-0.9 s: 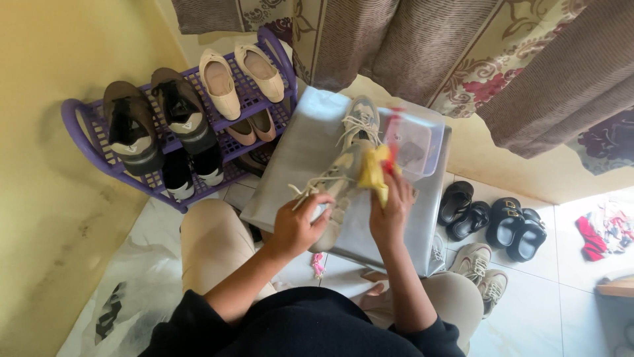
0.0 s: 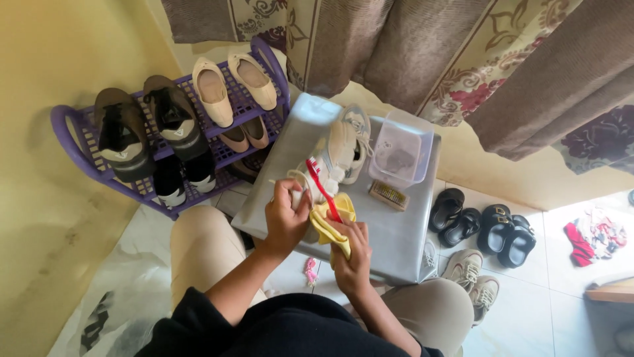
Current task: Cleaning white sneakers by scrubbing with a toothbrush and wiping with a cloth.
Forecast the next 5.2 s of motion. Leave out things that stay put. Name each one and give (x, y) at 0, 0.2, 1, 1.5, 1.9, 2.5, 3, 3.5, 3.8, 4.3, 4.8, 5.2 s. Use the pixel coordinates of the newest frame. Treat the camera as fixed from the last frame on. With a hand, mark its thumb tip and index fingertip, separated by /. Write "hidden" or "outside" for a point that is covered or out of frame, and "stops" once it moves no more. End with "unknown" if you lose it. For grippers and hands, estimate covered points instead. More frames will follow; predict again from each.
white and grey sneaker: (327, 171) (298, 160) (290, 179) (290, 180) (293, 180) (299, 179) (298, 177) (298, 178) (297, 177) (298, 177) (296, 178) (301, 165)
red toothbrush: (324, 193) (316, 214) (384, 202) (416, 176) (414, 172) (406, 176) (400, 173) (416, 158) (404, 168) (416, 184) (406, 185) (400, 196)
yellow cloth: (332, 222) (321, 242) (365, 229) (369, 239) stops
left hand: (306, 193)/(299, 194) (290, 177)/(282, 178) (298, 196)/(299, 190) (301, 205)/(292, 173) (307, 206)/(302, 176) (314, 207)/(317, 194) (315, 206)/(315, 196) (313, 205)/(315, 196) (313, 205)/(315, 196) (312, 206)/(314, 197) (304, 204)/(307, 188) (292, 183)/(290, 171)
right hand: (334, 237)/(326, 222) (329, 256)/(318, 242) (362, 237)/(374, 220) (410, 201)/(417, 183) (419, 185)/(418, 171) (416, 183)/(411, 175) (415, 178)/(409, 174) (418, 164)/(415, 160) (412, 177)/(408, 173) (423, 203)/(423, 191) (416, 209)/(413, 199) (413, 222)/(406, 214)

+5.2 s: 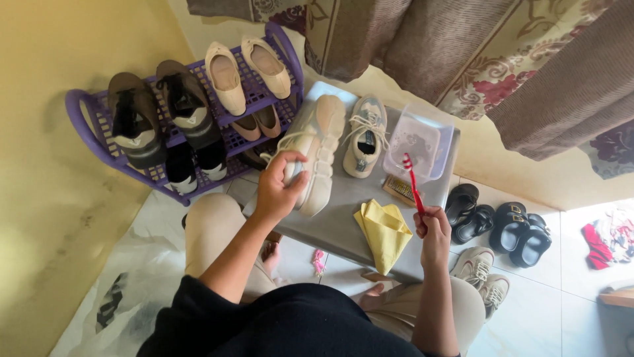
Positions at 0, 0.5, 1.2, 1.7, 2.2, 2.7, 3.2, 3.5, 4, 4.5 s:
white and grey sneaker: (316, 155) (344, 145) (355, 141) (356, 141) (352, 144) (340, 139) (333, 142) stops
red toothbrush: (415, 190) (379, 215) (387, 212) (390, 209) (381, 223) (383, 216) (380, 217) (368, 225) (367, 217) (378, 208)
left hand: (306, 173)/(305, 161) (329, 169)/(332, 164) (340, 171)/(343, 165) (339, 171)/(342, 167) (336, 173)/(339, 169) (329, 161)/(332, 156) (323, 155)/(322, 150) stops
right hand: (427, 217)/(421, 210) (400, 231)/(394, 222) (406, 229)/(406, 226) (408, 227)/(406, 221) (399, 236)/(399, 230) (400, 232)/(399, 229) (395, 231)/(396, 230) (386, 235)/(386, 232) (386, 223)/(382, 220) (396, 216)/(396, 217)

